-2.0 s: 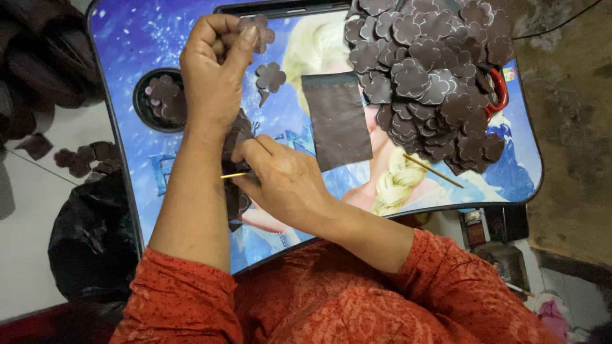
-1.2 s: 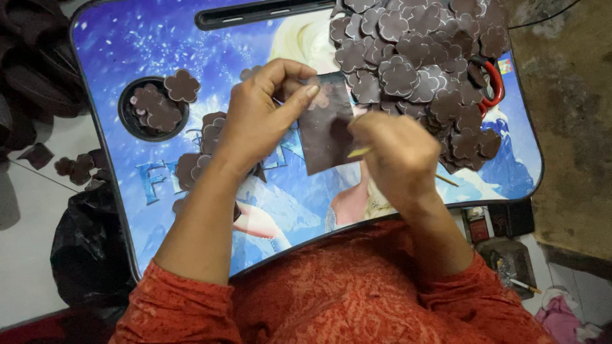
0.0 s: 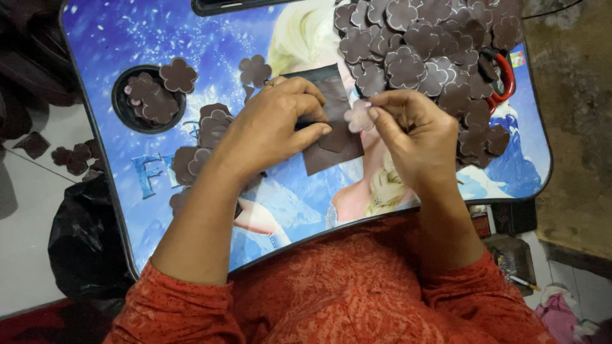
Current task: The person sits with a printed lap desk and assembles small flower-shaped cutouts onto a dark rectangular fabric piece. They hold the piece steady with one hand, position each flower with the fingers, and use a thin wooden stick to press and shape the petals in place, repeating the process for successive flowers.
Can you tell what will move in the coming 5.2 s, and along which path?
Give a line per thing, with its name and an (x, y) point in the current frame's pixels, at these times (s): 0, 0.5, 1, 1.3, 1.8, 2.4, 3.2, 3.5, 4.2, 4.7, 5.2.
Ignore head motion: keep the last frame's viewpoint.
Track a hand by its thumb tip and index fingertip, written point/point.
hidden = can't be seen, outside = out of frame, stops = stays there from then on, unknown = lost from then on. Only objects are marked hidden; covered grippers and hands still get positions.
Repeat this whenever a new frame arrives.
small pink flower template: (360, 117) (339, 129) (328, 134) stops
thin yellowish stick: (376, 125) (369, 126) (358, 139) (354, 139) (364, 143) (363, 139) (372, 135) (367, 137) (359, 140) (359, 141) (363, 136)
left hand: (327, 134)/(321, 120) (317, 152)/(323, 121) (315, 151)/(315, 123) (318, 147)/(315, 125) (318, 149)/(326, 117) (318, 150)/(326, 119) (310, 148)/(315, 119) (308, 137)/(309, 120) (306, 135)/(310, 122) (305, 136)/(310, 120) (315, 135)/(316, 119)
right hand: (375, 111)/(377, 101) (353, 124)/(354, 114) (343, 131)/(342, 122) (340, 134)/(342, 124) (346, 139)/(348, 126) (346, 140)/(346, 126) (356, 130)/(354, 119) (336, 148)/(346, 124) (333, 147)/(337, 119) (332, 148)/(337, 120) (335, 145)/(343, 117)

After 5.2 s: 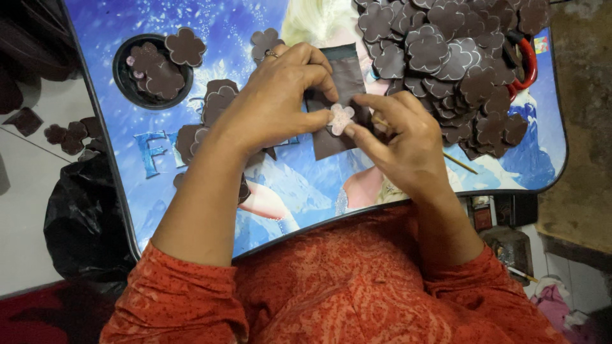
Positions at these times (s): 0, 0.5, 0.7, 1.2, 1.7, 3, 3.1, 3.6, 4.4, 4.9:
thin yellowish stick: (380, 119) (382, 122) (382, 123) (381, 125) (380, 126) (381, 124) (377, 120) (366, 127) (366, 114) (368, 116)
left hand: (328, 117)/(329, 100) (327, 119)/(330, 102) (327, 120)/(330, 103) (314, 104)/(333, 103) (324, 116)/(331, 102) (326, 179)/(328, 161) (328, 173)/(329, 157) (325, 195)/(328, 195) (331, 190)/(334, 188) (330, 189)/(334, 183)
right hand: (349, 129)/(359, 98) (352, 133)/(358, 106) (350, 136)/(356, 108) (350, 136)/(357, 108) (349, 137)/(357, 109) (360, 116)/(356, 118) (356, 114)/(350, 116) (343, 120)/(340, 118) (345, 107)/(340, 111) (344, 110)/(342, 114)

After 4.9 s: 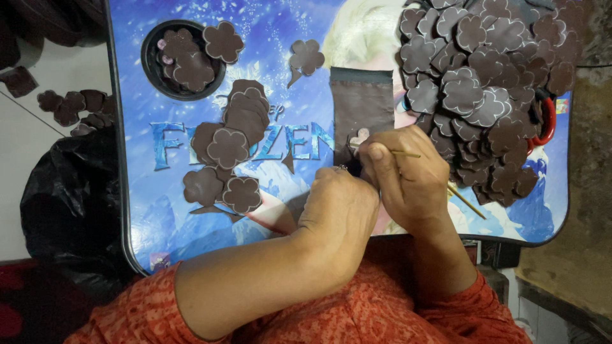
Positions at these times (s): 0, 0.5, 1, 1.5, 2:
thin yellowish stick: (398, 153) (404, 151) (410, 147) (418, 144) (424, 145)
left hand: (338, 214)/(343, 209) (346, 204)/(351, 185) (354, 192)/(360, 148) (353, 196)/(368, 150) (351, 196)/(363, 151)
right hand: (375, 142)/(371, 146) (381, 139)/(376, 142) (388, 134)/(383, 137) (397, 130)/(393, 135) (403, 130)/(396, 135)

